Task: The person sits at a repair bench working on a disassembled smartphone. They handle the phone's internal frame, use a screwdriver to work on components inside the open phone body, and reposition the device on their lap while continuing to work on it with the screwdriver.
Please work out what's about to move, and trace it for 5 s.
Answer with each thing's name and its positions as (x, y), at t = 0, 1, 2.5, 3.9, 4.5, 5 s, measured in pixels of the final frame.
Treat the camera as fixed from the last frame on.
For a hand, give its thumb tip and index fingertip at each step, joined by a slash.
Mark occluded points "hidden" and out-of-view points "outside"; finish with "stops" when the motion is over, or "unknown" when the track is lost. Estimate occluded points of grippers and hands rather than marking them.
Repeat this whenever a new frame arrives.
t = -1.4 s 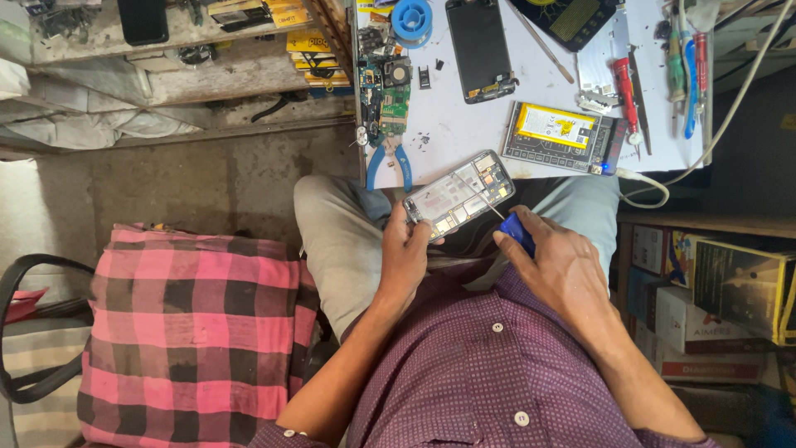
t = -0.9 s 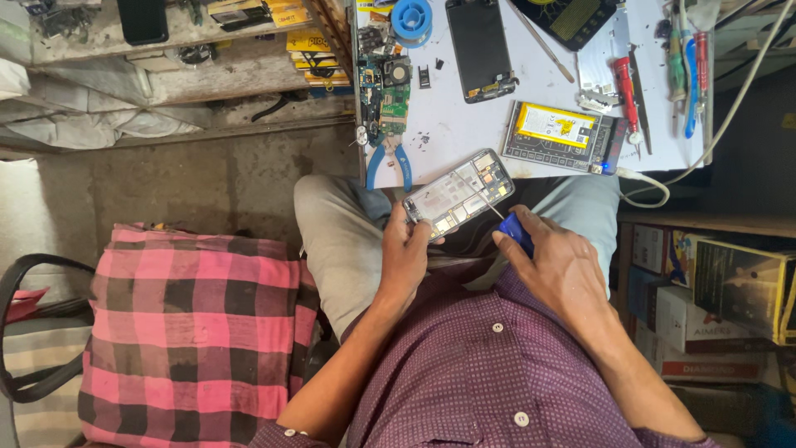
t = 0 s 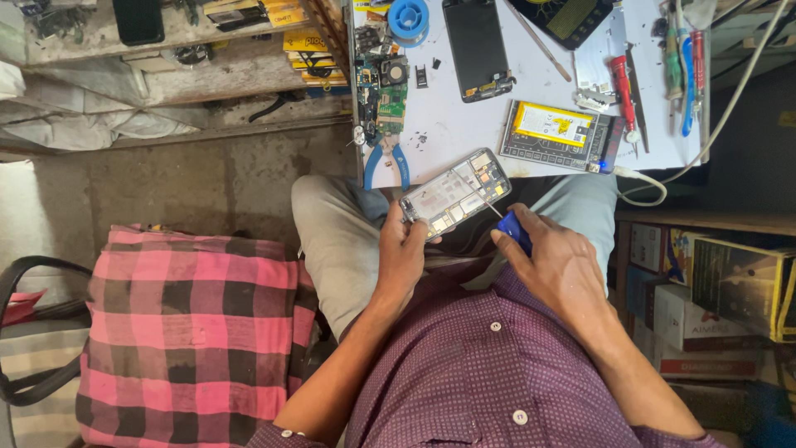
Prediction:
open smartphone frame: (455, 194) (455, 195) (453, 193) (482, 194) stops
blue-handled screwdriver: (511, 227) (512, 225) (508, 222) (550, 180) (549, 184) (558, 186)
left hand: (423, 220)/(425, 199) (422, 219)/(424, 200) (421, 219)/(424, 198) (440, 208)/(420, 171) (465, 174)/(462, 170) (423, 167)/(421, 165)
right hand: (498, 235)/(521, 206) (499, 235)/(521, 204) (495, 231)/(515, 202) (512, 179)/(549, 153) (509, 183)/(546, 159) (518, 184)/(555, 161)

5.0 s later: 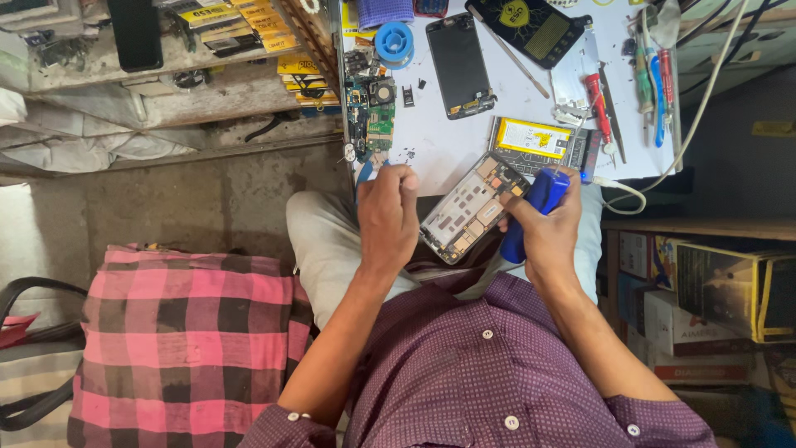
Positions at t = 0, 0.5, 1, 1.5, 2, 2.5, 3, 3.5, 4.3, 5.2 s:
open smartphone frame: (474, 208) (480, 204) (480, 212) (482, 214) (478, 213) (483, 214) (486, 211) (487, 210) (490, 204) (507, 193)
blue-handled screwdriver: (544, 197) (557, 195) (550, 200) (553, 201) (548, 205) (555, 207) (560, 203) (557, 203) (564, 202) (586, 197)
left hand: (413, 181)/(411, 179) (431, 212)/(434, 196) (457, 198)/(456, 196) (452, 216)/(446, 186) (461, 206)/(457, 208) (457, 215)/(464, 204) (445, 218)/(442, 209) (448, 209)/(448, 207) (444, 219)/(446, 202) (427, 239)/(423, 211)
right hand: (505, 196)/(540, 173) (518, 194)/(554, 170) (507, 202)/(545, 178) (511, 202)/(550, 181) (505, 206)/(544, 185) (513, 203)/(553, 189) (517, 202)/(557, 185) (514, 199)/(553, 184) (521, 197)/(562, 180) (544, 188)/(587, 173)

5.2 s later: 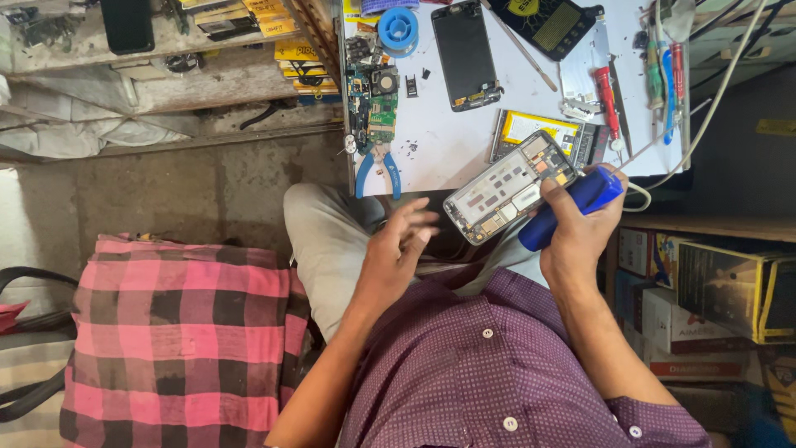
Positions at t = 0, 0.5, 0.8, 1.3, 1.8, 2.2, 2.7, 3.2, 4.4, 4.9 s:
open smartphone frame: (510, 188) (479, 214) (470, 210) (439, 134) (451, 187) (459, 214) (467, 197) (482, 201) (469, 209) (469, 209)
blue-handled screwdriver: (590, 194) (552, 200) (559, 199) (554, 219) (530, 235) (520, 236) (544, 224) (544, 196) (525, 239) (520, 236)
left hand: (427, 234)/(424, 205) (467, 216)/(468, 198) (458, 211)/(457, 192) (427, 134)/(422, 125) (434, 179)/(431, 163) (446, 207)/(443, 186) (453, 189)/(449, 171) (463, 190)/(465, 179) (456, 195)/(449, 185) (457, 195)/(448, 187)
right hand: (547, 184)/(591, 169) (511, 201)/(543, 180) (537, 189)/(550, 176) (549, 205)/(544, 199) (532, 225)/(516, 210) (505, 241)/(520, 219) (515, 224)/(530, 203) (499, 202)/(535, 179) (511, 245)/(526, 224) (506, 241)/(524, 216)

